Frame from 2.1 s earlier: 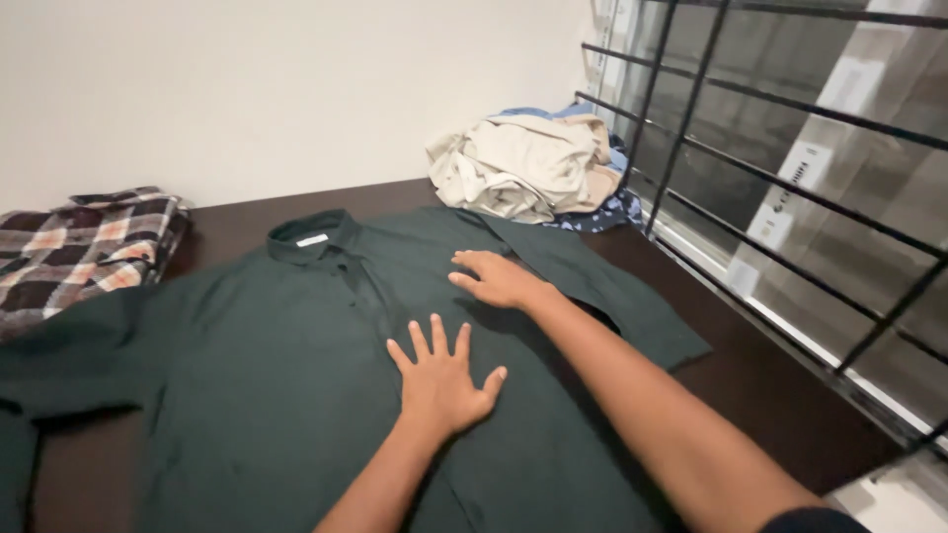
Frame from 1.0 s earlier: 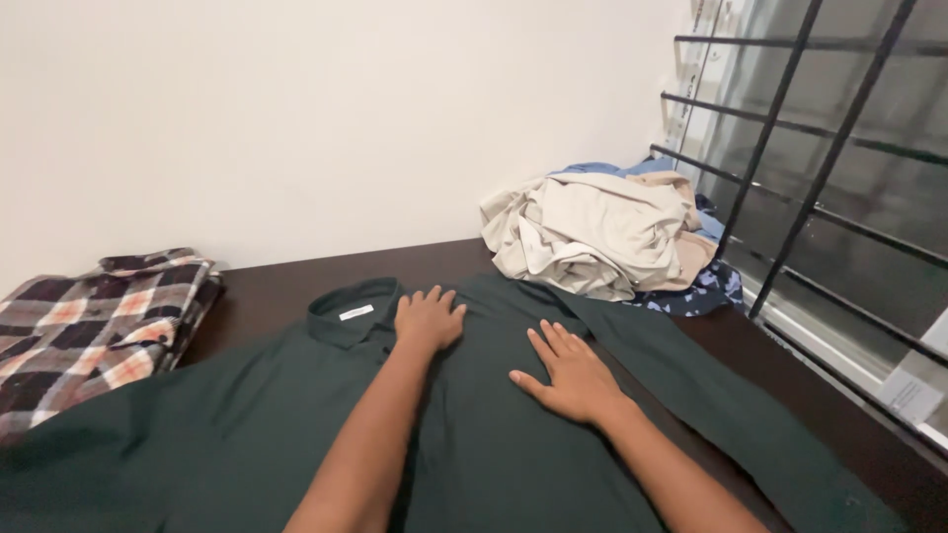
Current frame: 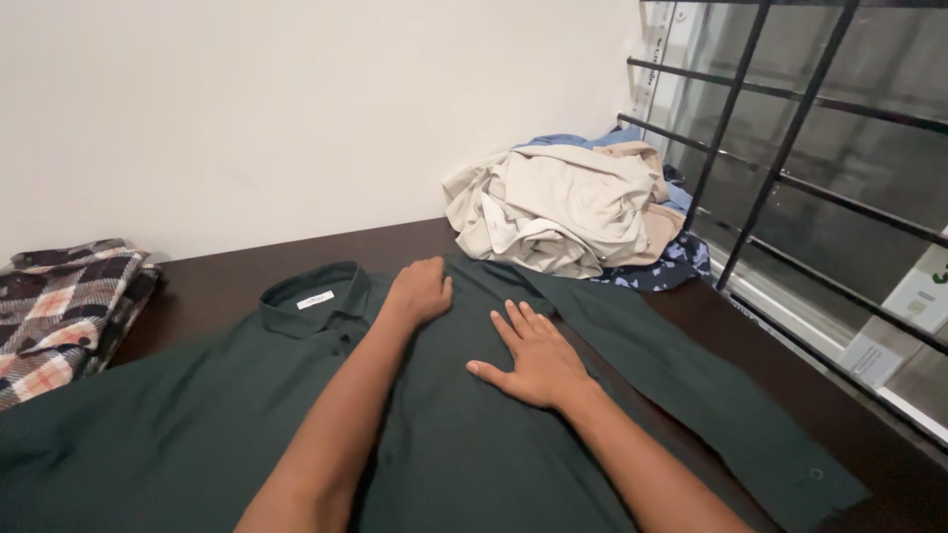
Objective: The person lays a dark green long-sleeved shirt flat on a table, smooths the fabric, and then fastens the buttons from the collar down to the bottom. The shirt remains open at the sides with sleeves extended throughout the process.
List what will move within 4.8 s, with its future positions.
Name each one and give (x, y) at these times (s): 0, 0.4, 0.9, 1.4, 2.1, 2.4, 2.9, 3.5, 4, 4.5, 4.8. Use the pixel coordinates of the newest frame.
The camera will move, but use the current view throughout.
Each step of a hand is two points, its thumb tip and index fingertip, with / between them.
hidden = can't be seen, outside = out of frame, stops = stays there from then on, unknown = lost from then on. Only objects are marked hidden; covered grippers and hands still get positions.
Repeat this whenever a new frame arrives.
dark green long-sleeved shirt: (422, 437) (426, 435) (386, 446) (369, 438) (368, 438) (364, 435) stops
left hand: (449, 280)/(437, 273) (456, 283)/(438, 257) (292, 303)/(301, 291) (313, 337)/(316, 326) (313, 326)/(317, 317) (313, 324)/(311, 310) (321, 331)/(323, 326) (318, 319)/(313, 321) (322, 310)/(316, 313) stops
right hand: (473, 369)/(498, 311) (474, 370)/(501, 311) (470, 371)/(495, 312) (460, 349)/(468, 300) (356, 317)/(364, 335) (335, 301)/(349, 333) (352, 314)/(358, 319) (329, 322)/(334, 330) (331, 319)/(331, 326) (326, 320)/(327, 324) (333, 314)/(330, 324)

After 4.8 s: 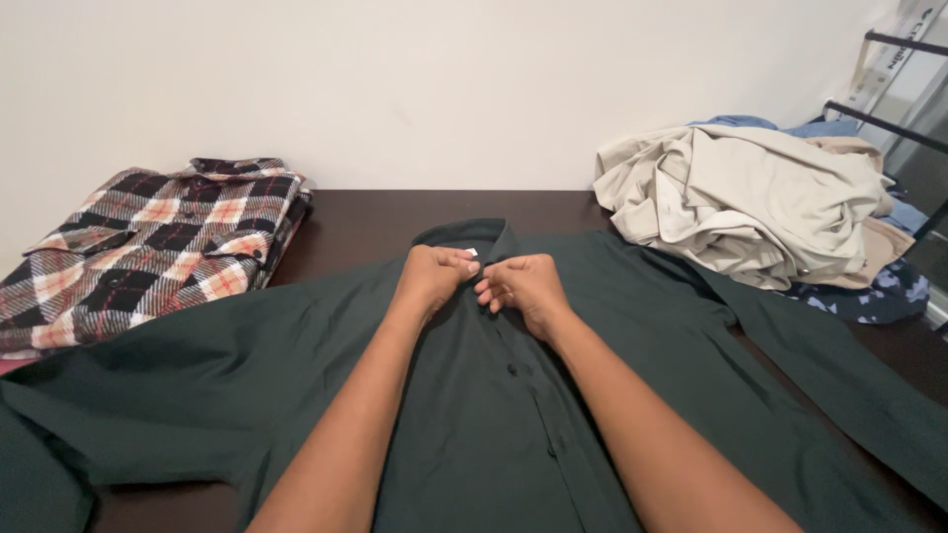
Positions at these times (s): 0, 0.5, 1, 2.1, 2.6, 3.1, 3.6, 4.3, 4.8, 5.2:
left hand: (472, 265)/(472, 267) (474, 268)/(476, 267) (470, 269)/(468, 268) (472, 273)/(465, 265) (462, 284)/(460, 273) (468, 282)/(453, 269) (466, 277)/(456, 263) (469, 280)/(445, 232) (462, 289)/(458, 278) (468, 302)/(465, 300)
right hand: (490, 269)/(483, 278) (483, 273)/(482, 278) (486, 276)/(486, 282) (494, 274)/(490, 279) (501, 253)/(501, 243) (489, 273)/(481, 247) (510, 255)/(506, 251) (492, 292)/(500, 283) (484, 308)/(499, 298) (490, 308)/(496, 297)

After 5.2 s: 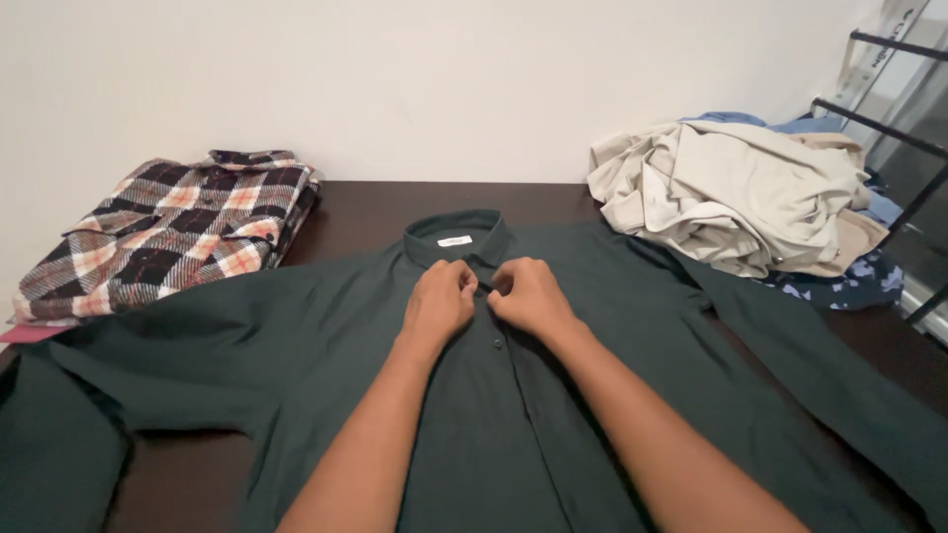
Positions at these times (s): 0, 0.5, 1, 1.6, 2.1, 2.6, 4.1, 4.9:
left hand: (472, 286)/(468, 284) (474, 287)/(471, 287) (478, 285)/(474, 285) (477, 282)/(472, 282) (477, 284)/(472, 283) (474, 281)/(473, 286) (471, 282)/(451, 279) (465, 289)/(437, 254)
right hand: (492, 291)/(497, 281) (498, 286)/(496, 286) (491, 286)/(491, 285) (492, 285)/(489, 282) (498, 286)/(490, 289) (485, 291)/(484, 288) (495, 278)/(494, 282) (520, 277)/(555, 247)

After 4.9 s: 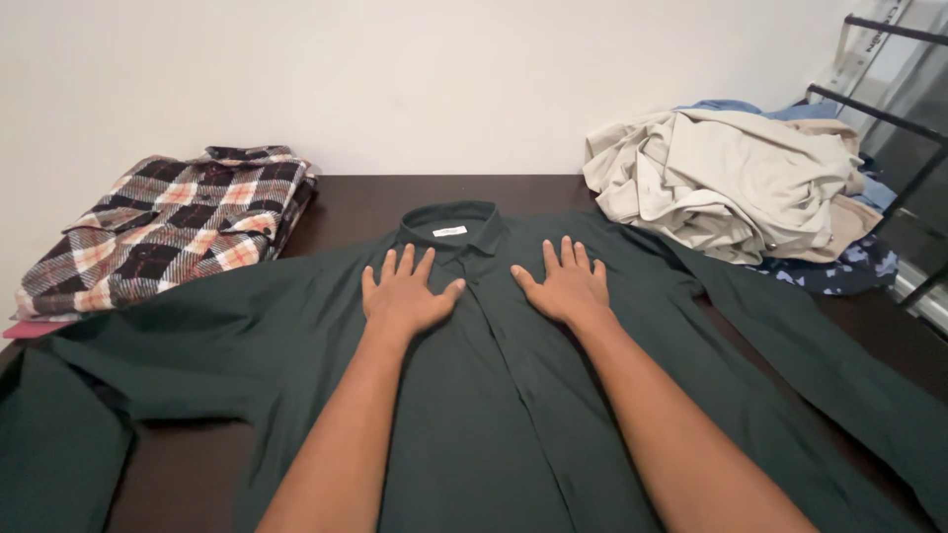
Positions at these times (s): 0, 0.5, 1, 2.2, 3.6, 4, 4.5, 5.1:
dark green long-sleeved shirt: (489, 379) (490, 376) (485, 382) (498, 405) stops
left hand: (458, 285)/(429, 249) (476, 289)/(425, 247) (451, 294)/(422, 263) (489, 328)/(484, 324) (490, 322)/(486, 313) stops
right hand: (514, 271)/(550, 240) (509, 271)/(549, 239) (500, 271)/(541, 239) (505, 335)/(514, 326) (505, 319)/(505, 312) (510, 322)/(516, 312) (505, 324)/(507, 314) (510, 320)/(507, 327)

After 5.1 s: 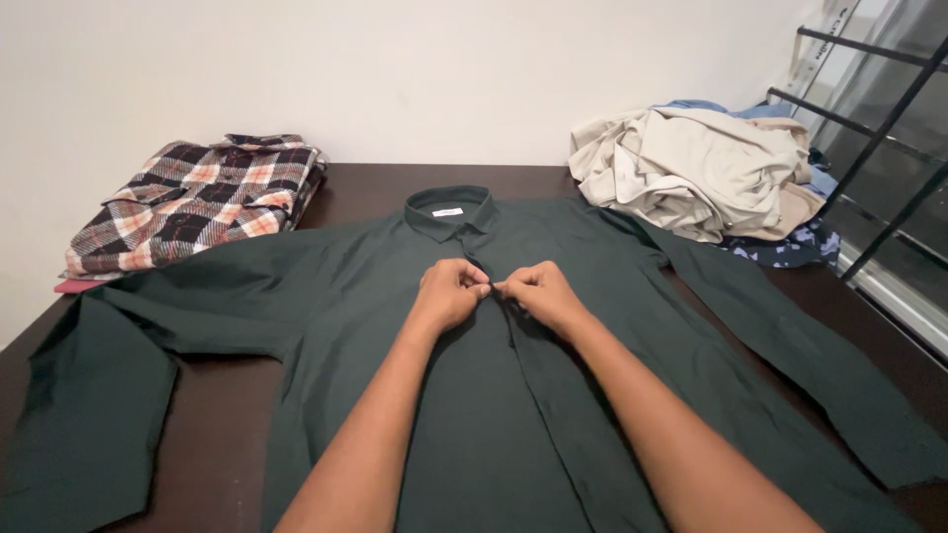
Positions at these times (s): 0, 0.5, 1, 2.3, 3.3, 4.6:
left hand: (487, 289)/(481, 281) (488, 285)/(484, 280) (485, 284)/(478, 289) (490, 291)/(479, 294) (481, 291)/(469, 286) (474, 303)/(443, 267)
right hand: (505, 288)/(503, 294) (497, 295)/(496, 288) (493, 296)/(493, 289) (499, 291)/(501, 290) (501, 283)/(505, 285) (494, 325)/(504, 289)

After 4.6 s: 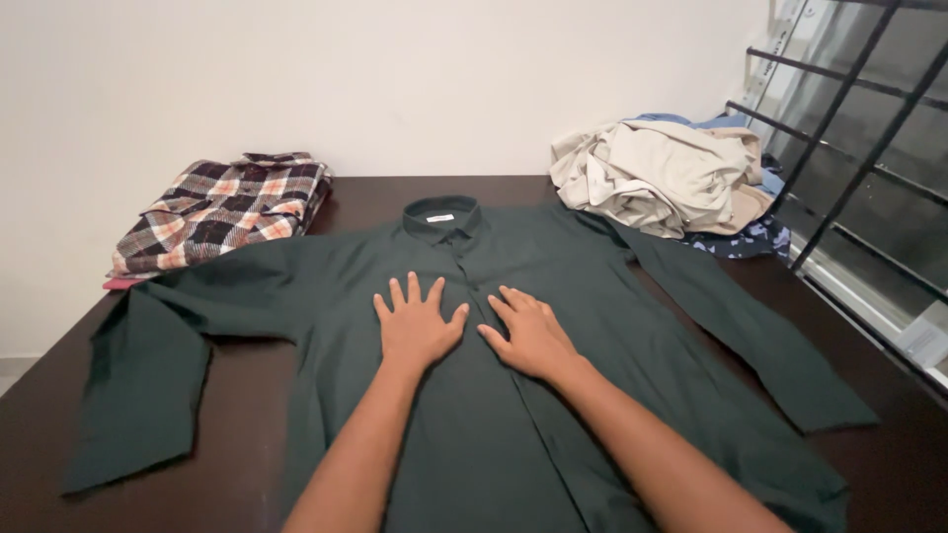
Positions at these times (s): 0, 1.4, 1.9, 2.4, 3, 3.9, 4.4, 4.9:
left hand: (465, 312)/(436, 279) (494, 327)/(488, 326) (494, 325)/(490, 331) (495, 322)/(494, 332) (495, 322)/(495, 330) (487, 323)/(486, 335) (494, 326)/(482, 333) (486, 325)/(478, 330)
right hand: (484, 332)/(494, 299) (509, 325)/(510, 323) (508, 326)/(506, 326) (511, 326)/(507, 326) (515, 320)/(508, 328) (498, 331)/(499, 329) (498, 324)/(499, 328) (506, 324)/(509, 324)

